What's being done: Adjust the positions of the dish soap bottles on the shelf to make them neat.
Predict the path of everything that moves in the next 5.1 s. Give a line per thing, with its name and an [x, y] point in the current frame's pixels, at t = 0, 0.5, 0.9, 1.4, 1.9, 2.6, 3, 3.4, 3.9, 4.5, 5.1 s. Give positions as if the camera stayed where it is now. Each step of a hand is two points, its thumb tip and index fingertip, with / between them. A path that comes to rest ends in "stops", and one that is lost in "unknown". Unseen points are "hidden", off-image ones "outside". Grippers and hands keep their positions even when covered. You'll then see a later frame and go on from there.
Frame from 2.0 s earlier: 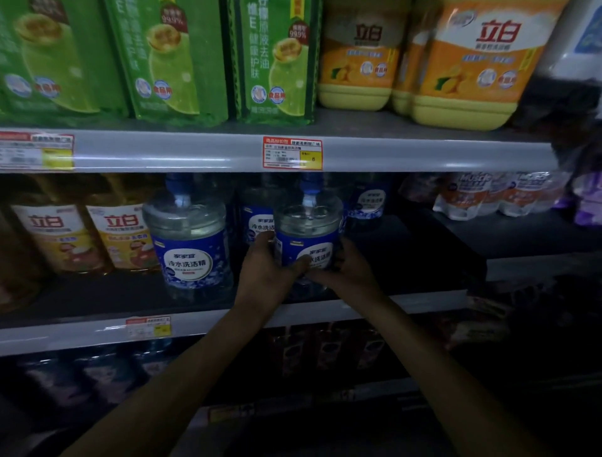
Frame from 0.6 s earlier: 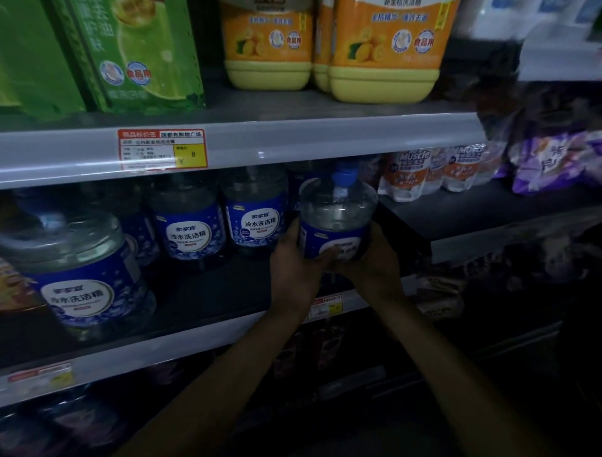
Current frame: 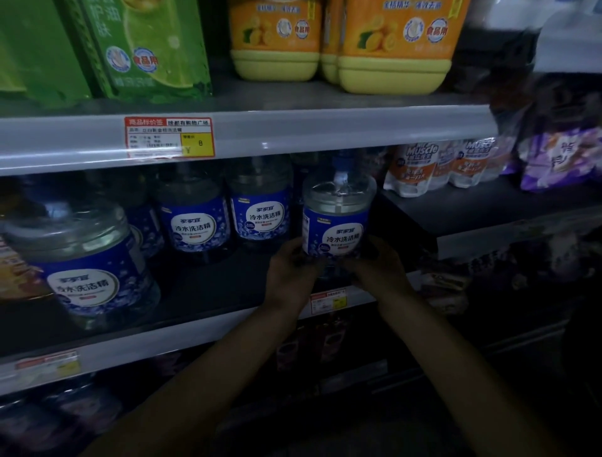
clear dish soap bottle with blue label: [336, 219] [332, 212] [325, 202] [322, 197] stops
clear dish soap bottle with blue label: [85, 264] [85, 264] [85, 264] [85, 264] [85, 264] [85, 264] [85, 264] [85, 264] [80, 269] [83, 269] outside
left hand: [326, 259]/[314, 241] [322, 247]/[317, 231] [322, 239]/[320, 222] [323, 236]/[313, 212] [326, 233]/[313, 207] [311, 269]/[309, 213] [302, 274]/[307, 231] [167, 298]/[171, 265] [77, 290]/[61, 270] [88, 293]/[57, 273] outside
right hand: [331, 258]/[349, 236] [341, 243]/[341, 233] [336, 234]/[336, 221] [328, 242]/[329, 211] [325, 242]/[325, 208] [336, 262]/[337, 209] [330, 262]/[330, 212] [230, 282]/[215, 242] [127, 331]/[140, 264] [148, 324]/[154, 260] [71, 368]/[95, 298]

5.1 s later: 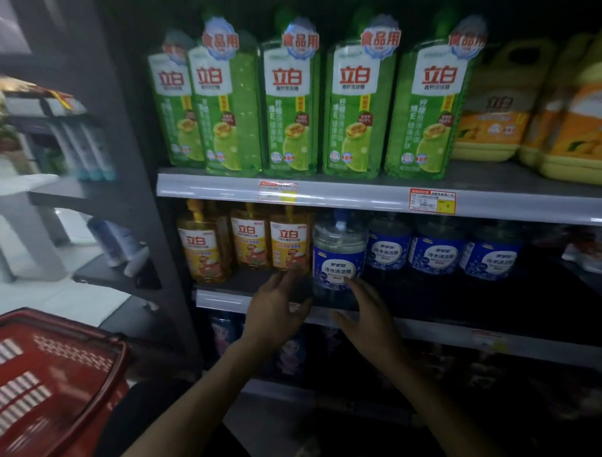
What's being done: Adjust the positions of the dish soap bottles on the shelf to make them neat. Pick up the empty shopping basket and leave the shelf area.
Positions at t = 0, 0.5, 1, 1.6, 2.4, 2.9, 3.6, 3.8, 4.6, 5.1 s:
red plastic shopping basket: [52, 386] [52, 386] [52, 386] [52, 386] outside outside hidden hidden outside outside
left hand: [310, 300]/[301, 266] [251, 285]/[236, 222] [93, 303]/[76, 222] outside outside outside unknown
right hand: [333, 310]/[345, 277] [268, 289]/[293, 224] [135, 292]/[164, 202] [12, 375]/[32, 301] [76, 346]/[103, 333] [40, 371]/[66, 361] outside outside outside outside

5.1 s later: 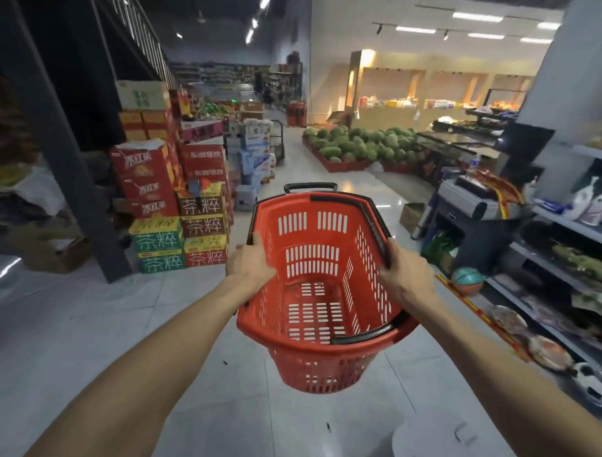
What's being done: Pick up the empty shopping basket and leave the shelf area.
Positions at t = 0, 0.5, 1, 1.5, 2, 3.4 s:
red plastic shopping basket: [318, 287] [354, 207] [333, 168] [328, 156] [310, 166] [299, 218]
left hand: [269, 267]/[252, 232] [320, 196]/[315, 175] [309, 162]/[307, 152] [311, 151]/[308, 146] [297, 162]/[294, 159] [290, 215]/[286, 217]
right hand: [374, 258]/[384, 248] [393, 188]/[397, 183] [355, 151]/[361, 147] [346, 145]/[352, 140] [324, 159]/[329, 157] [308, 216]/[313, 219]

